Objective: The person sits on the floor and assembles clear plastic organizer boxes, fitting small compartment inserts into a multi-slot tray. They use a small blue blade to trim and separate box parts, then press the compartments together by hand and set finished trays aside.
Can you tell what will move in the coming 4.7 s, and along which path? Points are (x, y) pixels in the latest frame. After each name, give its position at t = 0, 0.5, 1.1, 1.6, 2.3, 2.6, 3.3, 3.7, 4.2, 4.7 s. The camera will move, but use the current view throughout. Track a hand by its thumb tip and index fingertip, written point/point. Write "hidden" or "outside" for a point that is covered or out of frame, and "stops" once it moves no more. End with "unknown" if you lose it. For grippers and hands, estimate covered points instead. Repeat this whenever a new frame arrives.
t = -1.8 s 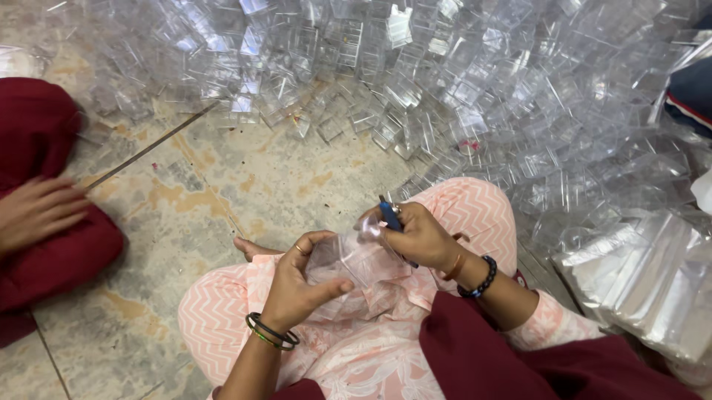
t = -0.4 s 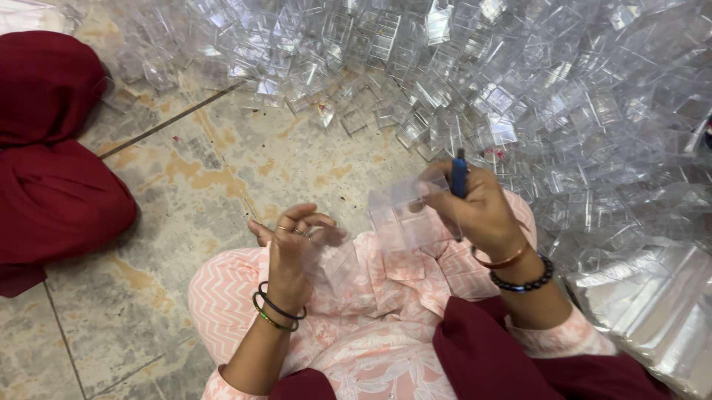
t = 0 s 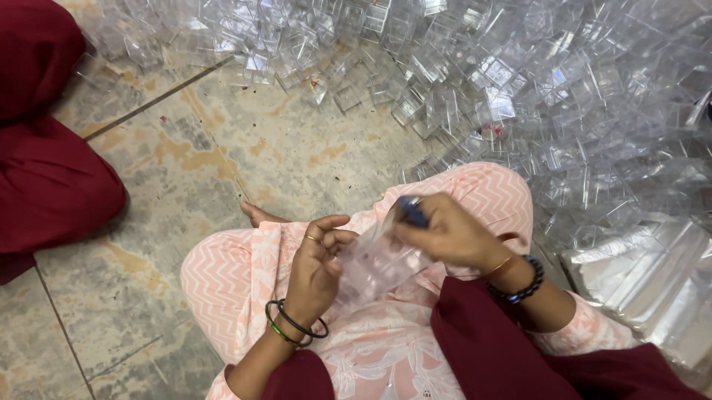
blue utility knife: (412, 213) (380, 229) (360, 244) (337, 231) (378, 199) (371, 209) (360, 247) (367, 246) (404, 198) (352, 257)
stack of clear plastic boxes: (376, 262) (366, 278) (323, 234) (295, 247) (323, 273) (330, 277) (300, 243) (310, 233) (290, 230) (300, 227)
left hand: (338, 265)/(342, 220) (355, 278)/(347, 223) (250, 254)/(252, 200) (218, 274)/(263, 202) (254, 233)/(339, 231) (273, 222)/(354, 249) (200, 210)/(262, 198) (230, 233)/(277, 194) (331, 244)/(274, 207) (315, 234)/(268, 216)
right hand: (401, 228)/(400, 231) (376, 241)/(387, 244) (330, 274)/(347, 209) (351, 249)/(335, 222) (350, 210)/(339, 191) (341, 213)/(327, 191) (329, 273)/(339, 212) (330, 264)/(347, 216) (404, 192)/(386, 184) (359, 271)/(346, 239)

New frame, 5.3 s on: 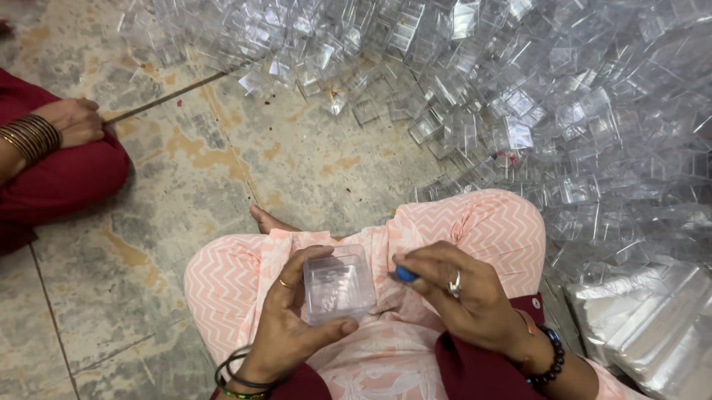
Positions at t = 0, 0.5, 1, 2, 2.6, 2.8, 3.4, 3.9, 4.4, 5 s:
blue utility knife: (406, 273) (393, 285) (404, 295) (406, 303) (400, 306) (399, 303) (407, 324) (413, 263) (380, 276) (404, 223)
stack of clear plastic boxes: (338, 286) (339, 288) (340, 291) (334, 292) (335, 296) (334, 306) (348, 319) (338, 326) (347, 336) (320, 286)
left hand: (354, 327)/(331, 253) (351, 325)/(332, 258) (342, 329)/(327, 259) (346, 326)/(324, 259) (344, 333)/(325, 263) (340, 347)/(329, 274) (358, 362)/(347, 286) (312, 316)/(355, 285) (317, 317)/(368, 306) (292, 245)/(336, 229)
right hand: (414, 284)/(402, 258) (403, 292)/(388, 272) (413, 304)/(398, 283) (413, 311)/(401, 291) (406, 314)/(393, 295) (405, 313)/(392, 292) (419, 333)/(404, 315) (421, 273)/(411, 256) (393, 286)/(376, 269) (412, 223)/(398, 218)

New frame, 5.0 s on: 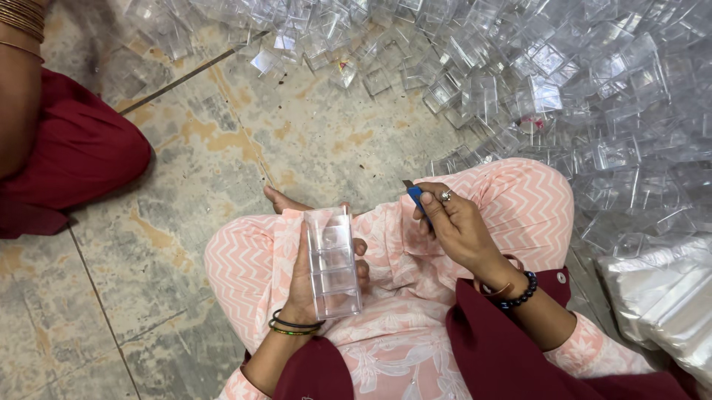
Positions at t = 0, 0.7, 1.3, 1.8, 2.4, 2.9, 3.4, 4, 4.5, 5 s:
blue utility knife: (417, 198) (380, 208) (386, 219) (412, 209) (532, 180) (418, 238) (457, 152) (450, 144) (401, 207) (418, 195)
stack of clear plastic boxes: (333, 263) (350, 267) (351, 270) (359, 251) (367, 259) (378, 271) (359, 262) (360, 260) (386, 289) (352, 259)
left hand: (304, 224)/(347, 207) (324, 219)/(364, 232) (315, 221)/(372, 243) (359, 259)/(355, 239) (390, 260)/(369, 239) (387, 266)/(354, 212) (335, 220)/(351, 208) (327, 198)/(381, 213) (365, 237)/(410, 247) (335, 216)/(392, 230)
right hand: (425, 198)/(411, 193) (356, 222)/(353, 220) (352, 262)/(353, 216) (370, 226)/(386, 215) (486, 170)/(499, 168) (383, 263)/(401, 252) (426, 181)/(440, 140) (424, 151)/(420, 155) (393, 236)/(387, 233) (386, 200)/(375, 200)

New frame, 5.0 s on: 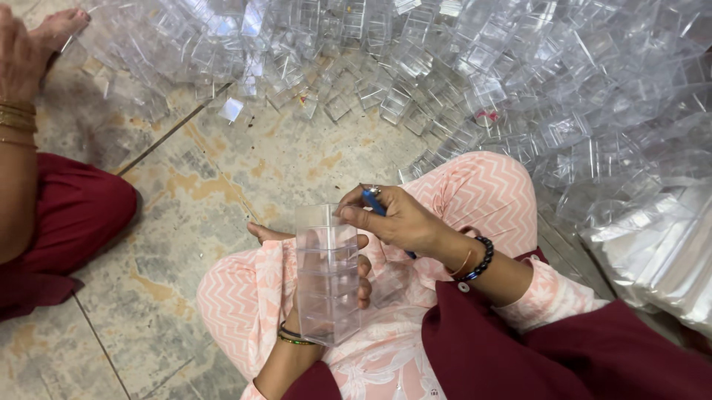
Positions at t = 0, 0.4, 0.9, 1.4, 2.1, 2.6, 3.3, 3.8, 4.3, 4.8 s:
blue utility knife: (375, 204) (361, 203) (420, 134) (474, 80) (422, 187) (413, 199) (396, 258) (410, 268) (417, 288) (412, 290)
stack of clear plastic boxes: (328, 276) (315, 275) (301, 276) (323, 256) (372, 250) (322, 321) (335, 350) (333, 350) (331, 349) (336, 346)
left hand: (308, 239)/(364, 242) (310, 243)/(348, 241) (256, 240)/(307, 209) (292, 218)/(304, 198) (385, 271)/(369, 210) (337, 301)/(342, 249) (350, 349)/(361, 278) (353, 346)/(360, 278) (347, 340)/(352, 279) (344, 346)/(352, 287)
right hand: (345, 214)/(338, 217) (333, 213)/(350, 227) (397, 145)/(403, 127) (452, 84)/(470, 53) (409, 224)/(378, 207) (414, 206)/(413, 208) (416, 326)/(399, 249) (420, 317)/(412, 258) (407, 318)/(420, 287) (419, 305)/(391, 276)

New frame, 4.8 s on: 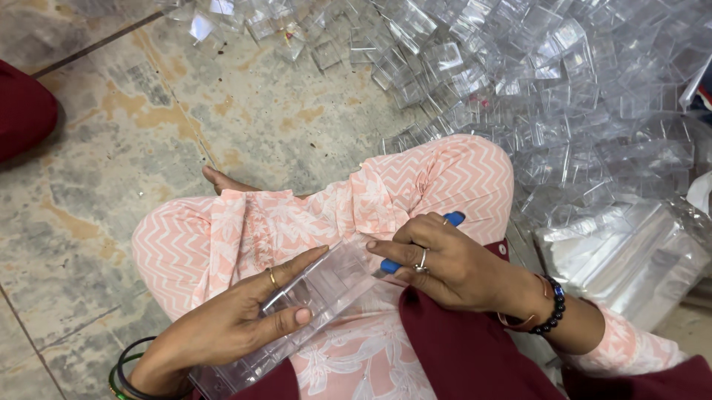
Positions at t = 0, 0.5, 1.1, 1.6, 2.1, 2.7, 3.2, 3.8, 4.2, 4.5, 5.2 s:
blue utility knife: (392, 264) (372, 250) (400, 248) (411, 295) (415, 313) (423, 229) (328, 160) (336, 164) (335, 162) (323, 161) (330, 161)
stack of clear plastic boxes: (298, 313) (294, 318) (321, 331) (314, 336) (309, 337) (286, 288) (278, 261) (279, 257) (292, 257) (283, 254) (273, 263)
left hand: (308, 314)/(323, 253) (311, 319)/(323, 252) (325, 360)/(348, 287) (335, 386)/(365, 313) (337, 377)/(363, 307) (277, 297)/(302, 236) (268, 224)/(319, 238) (254, 223)/(311, 232) (258, 221)/(314, 237) (260, 213)/(313, 217) (232, 194)/(287, 173)
right hand: (396, 280)/(373, 247) (379, 267)/(359, 240) (406, 255)/(393, 251) (402, 351)/(419, 305) (399, 339)/(420, 322) (403, 245)/(417, 250) (305, 165)/(288, 165) (316, 158)/(301, 178) (307, 164)/(321, 186) (298, 165)/(315, 183) (300, 166)/(297, 177)

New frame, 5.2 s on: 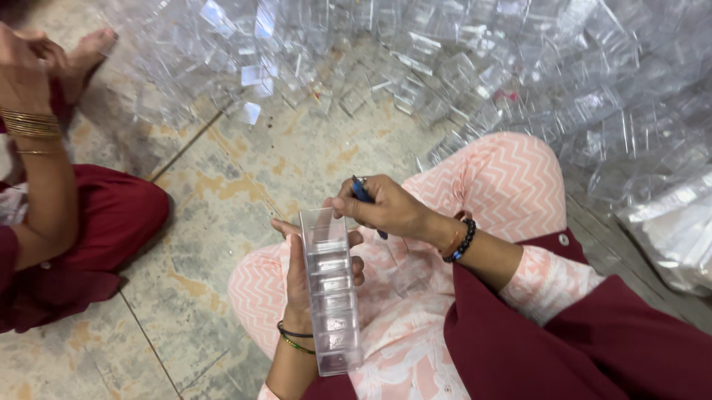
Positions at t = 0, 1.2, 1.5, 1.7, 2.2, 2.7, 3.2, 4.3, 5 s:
blue utility knife: (363, 192) (385, 303) (390, 308) (392, 307) (371, 267) (334, 232) (461, 58) (435, 58) (433, 161)
stack of clear plastic boxes: (333, 291) (333, 343) (343, 352) (345, 352) (320, 337) (376, 331) (290, 201) (320, 192) (368, 232)
small clear plastic box: hidden hidden hidden hidden hidden hidden hidden (437, 23) (406, 212)
left hand: (289, 238)/(331, 211) outside/(309, 310) outside/(313, 327) outside/(316, 330) (300, 318)/(302, 267) (336, 313)/(322, 246) (235, 179)/(233, 151) (323, 165)/(308, 138) (369, 269)/(363, 196)
right hand: (337, 203)/(339, 213) (385, 356)/(391, 316) (393, 359)/(393, 324) (391, 356)/(400, 321) (375, 281)/(346, 275) (337, 245)/(320, 215) (436, 78)/(459, 58) (424, 75)/(434, 31) (420, 201)/(394, 178)

